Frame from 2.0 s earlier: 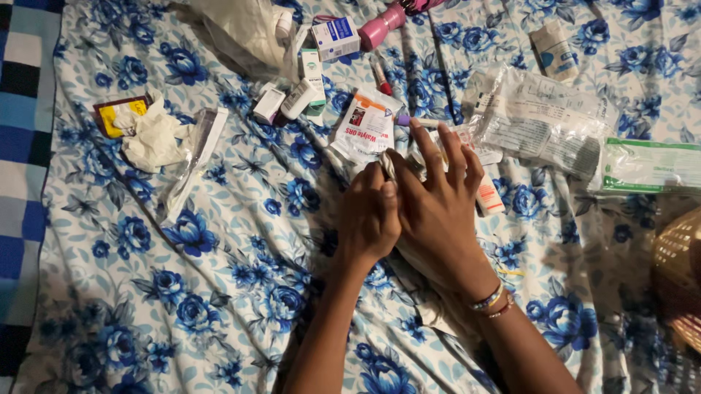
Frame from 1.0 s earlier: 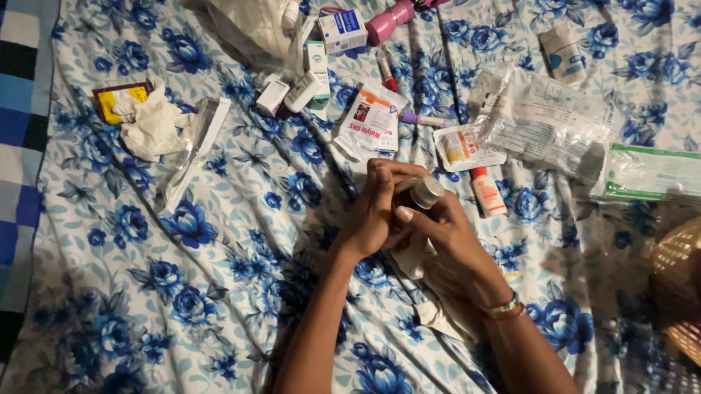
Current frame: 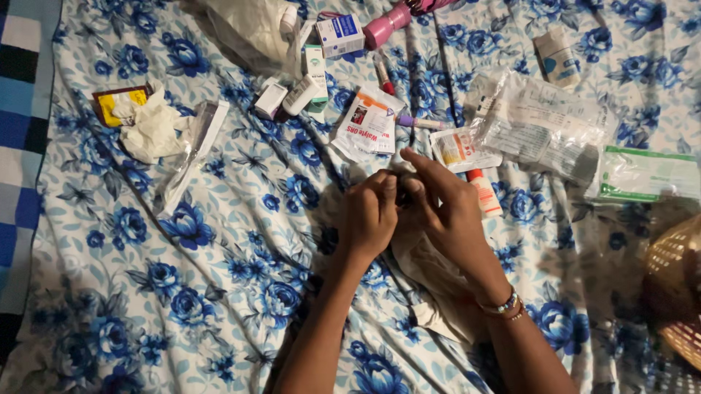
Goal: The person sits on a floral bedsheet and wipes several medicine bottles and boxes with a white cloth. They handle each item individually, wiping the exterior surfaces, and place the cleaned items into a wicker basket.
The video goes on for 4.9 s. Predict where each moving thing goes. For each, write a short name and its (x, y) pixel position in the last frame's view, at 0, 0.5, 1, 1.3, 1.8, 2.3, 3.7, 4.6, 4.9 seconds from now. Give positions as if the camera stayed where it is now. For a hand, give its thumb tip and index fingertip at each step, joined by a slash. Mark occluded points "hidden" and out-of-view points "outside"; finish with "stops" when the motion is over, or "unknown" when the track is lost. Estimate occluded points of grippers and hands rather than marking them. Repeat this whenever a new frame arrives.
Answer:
brown medicine bottle with red label: (401, 190) (383, 184) (364, 164) (370, 160) (367, 160) (377, 169) (361, 178) (382, 170) (387, 170)
white cloth: (425, 268) (422, 243) (418, 210) (433, 226) (408, 197) (429, 244) (386, 257) (399, 249) (409, 235)
left hand: (394, 175)/(394, 190) (366, 161)/(380, 192) (344, 161)/(379, 163) (350, 166)/(380, 153) (347, 157)/(377, 167) (360, 163)/(380, 153) (378, 170)/(353, 156) (380, 166)/(368, 154) (393, 166)/(408, 163)
right hand: (411, 187)/(405, 154) (444, 179)/(447, 165) (365, 227)/(355, 198) (362, 210)/(360, 167) (356, 235)/(355, 216) (378, 194)/(400, 147) (382, 209)/(375, 209) (391, 206)/(400, 161) (399, 199)/(417, 190)

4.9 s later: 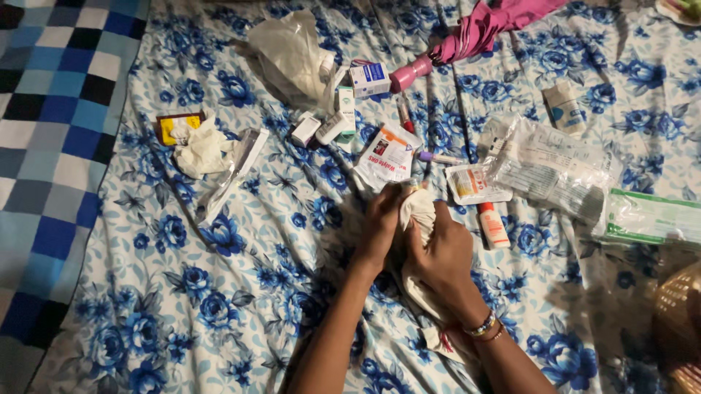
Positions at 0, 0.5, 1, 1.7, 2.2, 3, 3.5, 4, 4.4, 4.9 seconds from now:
brown medicine bottle with red label: (398, 196) (405, 197) (406, 195) (406, 210) (405, 222) (397, 224) (399, 222) (392, 240) (381, 325) (374, 364)
white cloth: (418, 257) (407, 265) (411, 266) (410, 276) (422, 280) (426, 251) (414, 270) (419, 262) (454, 371) (445, 371)
left hand: (404, 193)/(418, 190) (389, 180)/(405, 174) (409, 186)/(424, 182) (399, 186)/(416, 189) (388, 180)/(409, 186) (371, 178)/(400, 170) (391, 183)/(400, 163) (381, 201)/(391, 191) (381, 291)/(387, 267) (357, 332)/(373, 304)
right hand: (409, 223)/(426, 216) (398, 224)/(408, 190) (418, 211)/(421, 200) (414, 210)/(406, 201) (439, 202)/(418, 227) (424, 198)/(436, 168) (412, 218)/(409, 191) (385, 278)/(400, 240) (370, 381)/(384, 351) outside/(411, 390)

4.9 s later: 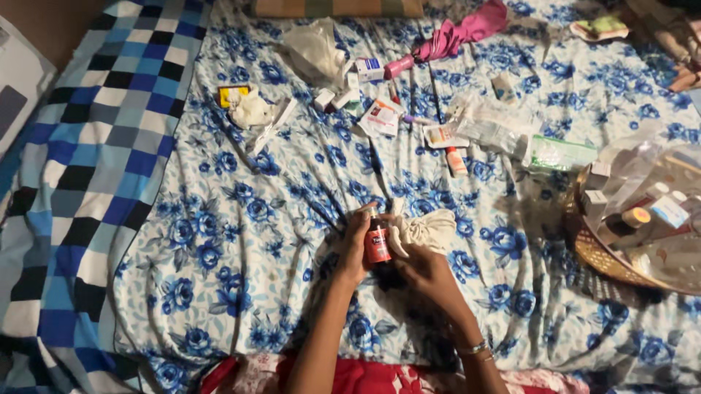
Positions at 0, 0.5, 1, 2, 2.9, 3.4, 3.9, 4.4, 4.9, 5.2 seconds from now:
brown medicine bottle with red label: (377, 242) (378, 252) (389, 254) (393, 257) (386, 256) (383, 255) (371, 251) stops
left hand: (365, 215)/(375, 204) (368, 221)/(382, 207) (383, 231)/(397, 237) (386, 232)/(403, 238) (368, 218)/(390, 212) (377, 227)/(390, 214) (366, 231)/(377, 223) stops
right hand: (402, 264)/(403, 252) (411, 250)/(409, 244) (397, 255)/(402, 229) (404, 254)/(401, 233) (383, 275)/(378, 245) (388, 262)/(392, 238) (385, 251)/(394, 233) stops

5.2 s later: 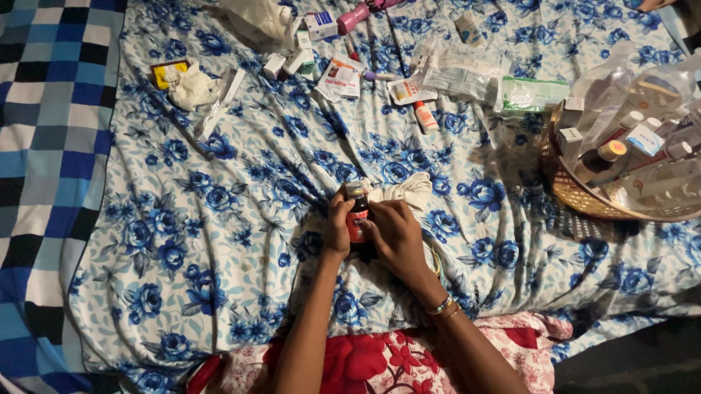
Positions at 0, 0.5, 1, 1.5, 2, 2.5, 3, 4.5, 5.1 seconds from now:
brown medicine bottle with red label: (358, 221) (358, 222) (359, 223) (357, 213) (357, 212) (355, 223) (351, 211) hidden (377, 222)
white cloth: (403, 197) (404, 200) (404, 199) (408, 191) (416, 191) (410, 195) (408, 200) (417, 214) (410, 211)
left hand: (349, 201)/(362, 191) (341, 195)/(365, 191) (346, 196)/(357, 183) (352, 198)/(363, 178) (348, 198)/(362, 180) (347, 187)/(357, 184) (337, 185)/(354, 182) (351, 193)/(359, 184) (379, 203)/(379, 190)
right hand: (366, 224)/(372, 204) (359, 244)/(349, 219) (356, 235)/(365, 202) (361, 231)/(375, 200) (362, 234)/(377, 196) (373, 235)/(376, 208) (355, 230)/(368, 185) (364, 205)/(368, 186) (394, 202)/(409, 182)

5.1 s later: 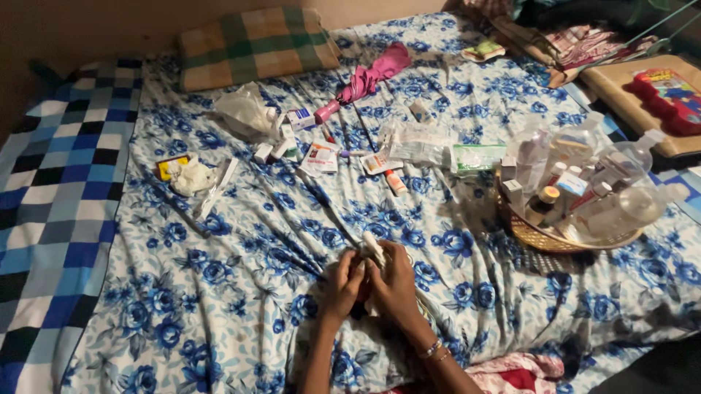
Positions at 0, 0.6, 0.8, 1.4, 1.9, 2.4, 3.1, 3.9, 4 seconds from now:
brown medicine bottle with red label: (363, 285) (342, 208) (353, 211) hidden hidden hidden hidden (337, 205) (333, 201)
white cloth: (386, 268) (366, 214) (368, 221) (367, 228) (372, 241) (367, 227) (354, 216) (367, 231) (365, 231)
left hand: (361, 266)/(360, 255) (332, 191)/(342, 185) (347, 194)/(355, 195) (343, 190)/(346, 178) (350, 189)/(351, 178) (340, 190)/(340, 181) (332, 192)/(343, 190) (323, 186)/(335, 189) (318, 184)/(336, 187)
right hand: (371, 262)/(381, 243) (356, 179)/(356, 162) (344, 182)/(343, 168) (351, 182)/(351, 174) (356, 178)/(366, 195) (352, 187)/(344, 175) (345, 203)/(335, 187) (349, 194)/(343, 184) (350, 203)/(340, 193)

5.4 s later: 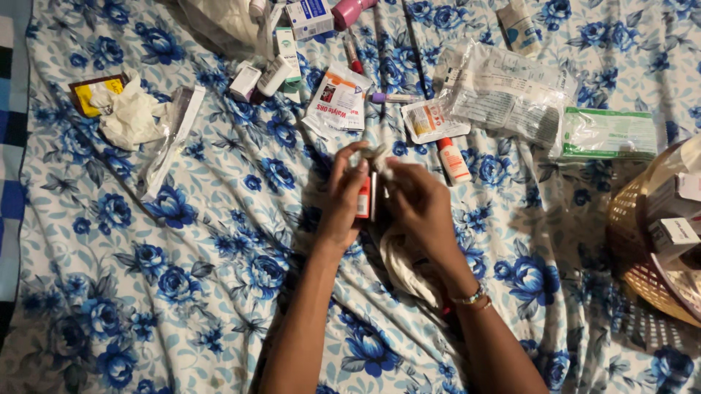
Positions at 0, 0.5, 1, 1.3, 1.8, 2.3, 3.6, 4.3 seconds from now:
brown medicine bottle with red label: (366, 193) (340, 181) (339, 187) (418, 219) outside outside outside outside
white cloth: (405, 263) (378, 251) (418, 275) (418, 275) (418, 275) (418, 275) (438, 296) (427, 229)
left hand: (363, 161)/(365, 144) (322, 158)/(303, 142) (332, 166)/(334, 148) (434, 232)/(430, 178) (401, 195)/(395, 171) (421, 205)/(421, 187) (399, 225)/(406, 218) (353, 192)/(361, 189)
right hand: (394, 194)/(390, 174) (360, 220)/(363, 217) (391, 203)/(402, 199) (450, 199)/(455, 184) outside outside (417, 270)/(420, 231) (464, 193)/(440, 167)

